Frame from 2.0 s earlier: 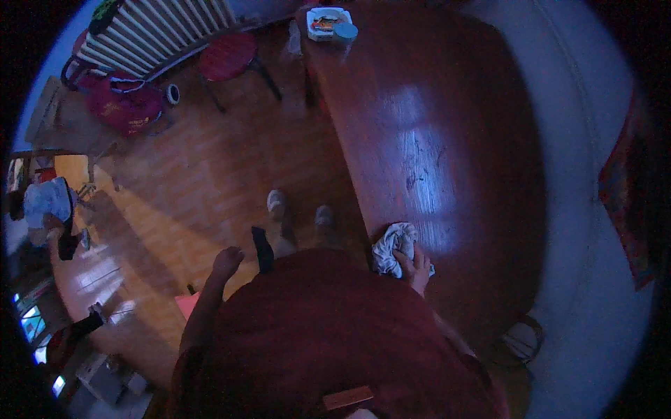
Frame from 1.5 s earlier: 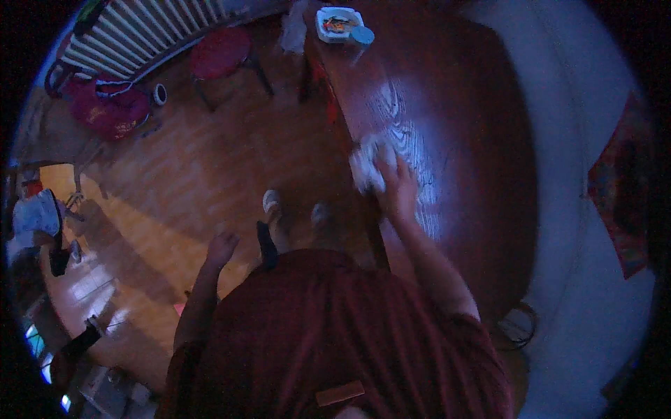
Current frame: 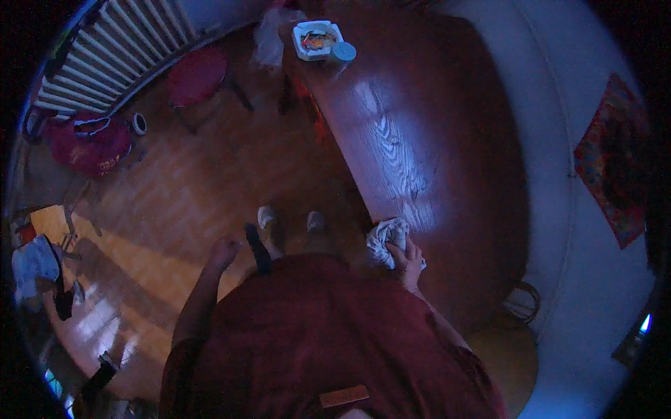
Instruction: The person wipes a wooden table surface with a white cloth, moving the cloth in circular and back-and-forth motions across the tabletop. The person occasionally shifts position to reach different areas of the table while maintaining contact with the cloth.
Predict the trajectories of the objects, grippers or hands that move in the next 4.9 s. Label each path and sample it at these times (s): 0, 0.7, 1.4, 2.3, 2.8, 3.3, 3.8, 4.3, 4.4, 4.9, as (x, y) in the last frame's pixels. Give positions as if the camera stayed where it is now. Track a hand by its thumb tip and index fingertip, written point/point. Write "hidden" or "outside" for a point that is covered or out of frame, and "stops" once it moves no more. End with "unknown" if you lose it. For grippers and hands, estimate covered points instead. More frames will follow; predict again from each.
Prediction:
white cloth: (389, 242) (399, 224) (402, 212) (389, 142) (393, 151) (387, 122) (384, 96) (416, 166) (414, 144) (428, 199)
left hand: (239, 244)/(237, 244) (237, 224)/(234, 223) (329, 129)/(333, 120) (353, 116)/(356, 110) (350, 119)/(357, 111) (350, 115)/(353, 110) (345, 112)/(350, 107) (340, 110)/(349, 103) stops
right hand: (385, 254)/(386, 237) (396, 239)/(399, 220) (400, 225)/(404, 205) (393, 157)/(394, 136) (392, 165)/(396, 142) (389, 140)/(393, 120) (385, 114)/(387, 96) (412, 177)/(423, 162) (413, 158)/(421, 141) (422, 207)/(436, 194)

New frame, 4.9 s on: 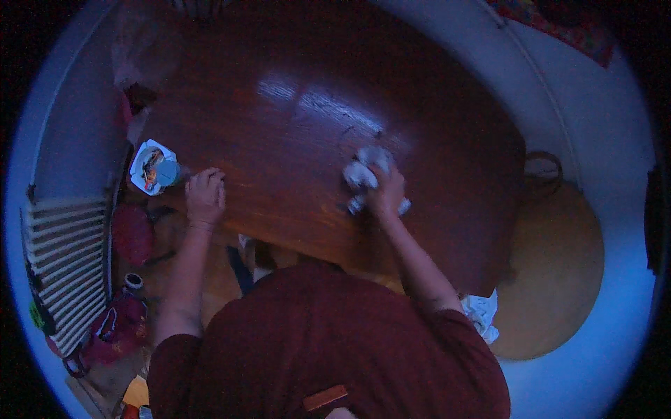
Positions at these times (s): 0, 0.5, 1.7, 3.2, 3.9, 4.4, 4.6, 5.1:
white cloth: (367, 176) (408, 200) (359, 134) (338, 219) (328, 235) (302, 213) (320, 227) (334, 236)
left hand: (219, 185)/(220, 173) (232, 183)/(224, 173) (232, 184)/(223, 173) (224, 232)/(217, 218) (213, 299)/(213, 297) (220, 311)/(219, 309) (228, 308)/(226, 308) (257, 306)/(252, 300)
right hand: (368, 187)/(370, 165) (407, 212)/(409, 193) (370, 150)/(367, 132) (346, 233)/(339, 217) (331, 249)/(328, 236) (311, 225)/(300, 210) (328, 244)/(320, 232) (343, 251)/(334, 243)

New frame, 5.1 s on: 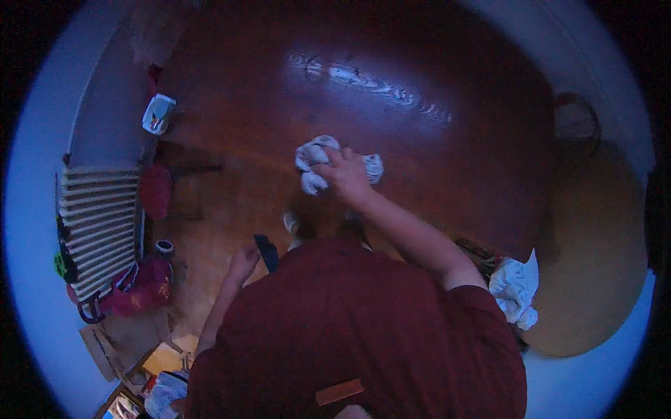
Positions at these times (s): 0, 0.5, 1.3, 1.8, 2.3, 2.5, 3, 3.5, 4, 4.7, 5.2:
white cloth: (321, 163) (410, 196) (416, 196) (503, 238) (478, 227) (480, 224) (485, 221) (457, 215) (493, 223) (461, 211) (498, 217)
left hand: (258, 254)/(256, 249) (261, 243)/(260, 238) (335, 193)/(345, 155) unknown
right hand: (335, 183)/(321, 170) (407, 216)/(406, 198) (414, 212)/(419, 199) (489, 246)/(501, 238) (467, 237)/(474, 225) (472, 227)/(478, 219) (483, 228)/(486, 222) (462, 220)/(467, 212) (487, 230)/(493, 220) (459, 219)/(462, 212) (494, 218)/(496, 214)

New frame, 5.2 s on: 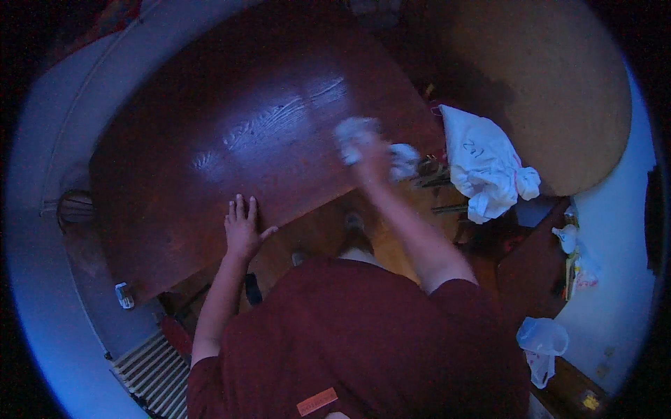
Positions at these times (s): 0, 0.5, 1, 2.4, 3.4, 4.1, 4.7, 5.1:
white cloth: (363, 142) (422, 116) (344, 140) (395, 126) (295, 147) (279, 139) (320, 115) (357, 102)
left hand: (275, 227)/(251, 196) (275, 229)/(253, 197) (272, 231)/(252, 200) (250, 215)/(235, 197) (241, 208)/(223, 195) stops
right hand: (356, 149)/(359, 141) (417, 136)/(415, 120) (336, 149)/(340, 141) (392, 142)/(392, 130) (287, 172)/(284, 156) (269, 159)/(265, 148) (311, 131)/(308, 123) (358, 118)/(359, 108)

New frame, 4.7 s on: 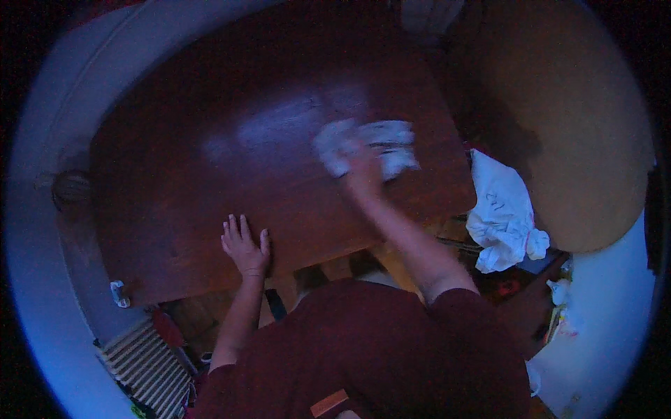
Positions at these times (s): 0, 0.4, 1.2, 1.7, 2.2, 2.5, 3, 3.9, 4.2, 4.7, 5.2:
white cloth: (360, 147) (403, 143) (467, 187) (444, 188) (330, 223) (457, 171) (359, 203) (433, 187) (274, 240) (351, 209) (450, 183)
left hand: (263, 231)/(242, 216) (260, 231)/(240, 216) (257, 226)/(238, 211) (253, 228)/(234, 213) (256, 228)/(237, 212) (258, 227)/(239, 212) (263, 225)/(246, 208) (230, 250)/(211, 240) (226, 250)/(208, 240) stops
right hand: (347, 162)/(345, 151) (402, 162)/(404, 150) (454, 206)/(458, 194) (441, 208)/(441, 195) (337, 248)/(329, 231) (455, 197)/(455, 178) (367, 226)/(358, 211) (414, 208)/(417, 194) (285, 270)/(274, 265) (331, 230)/(326, 216) (441, 206)/(441, 190)

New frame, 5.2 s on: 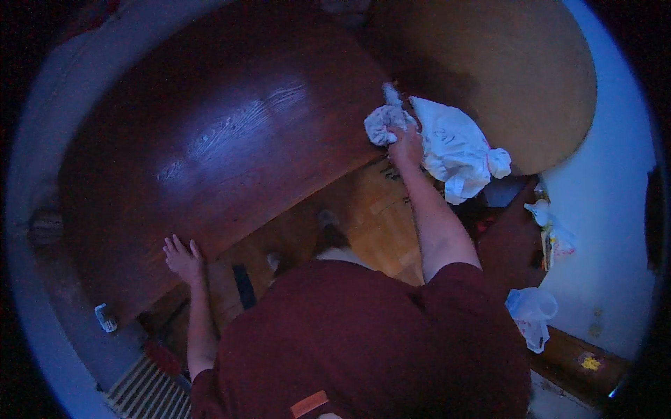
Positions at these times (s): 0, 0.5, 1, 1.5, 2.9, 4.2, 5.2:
white cloth: (389, 122) (318, 159) (247, 212) (252, 206) (270, 135) (279, 98) (200, 161)
left hand: (191, 240)/(173, 234) (191, 240)/(173, 235) (191, 255)/(177, 249) (244, 313)/(238, 310) (272, 322)/(271, 319) (218, 328)/(217, 324) (150, 266)/(138, 260)
right hand: (388, 144)/(383, 131) (329, 170)/(328, 158) (257, 240)/(245, 236) (254, 233)/(238, 229) (258, 160)/(245, 150) (284, 113)/(282, 103) (191, 186)/(192, 175)

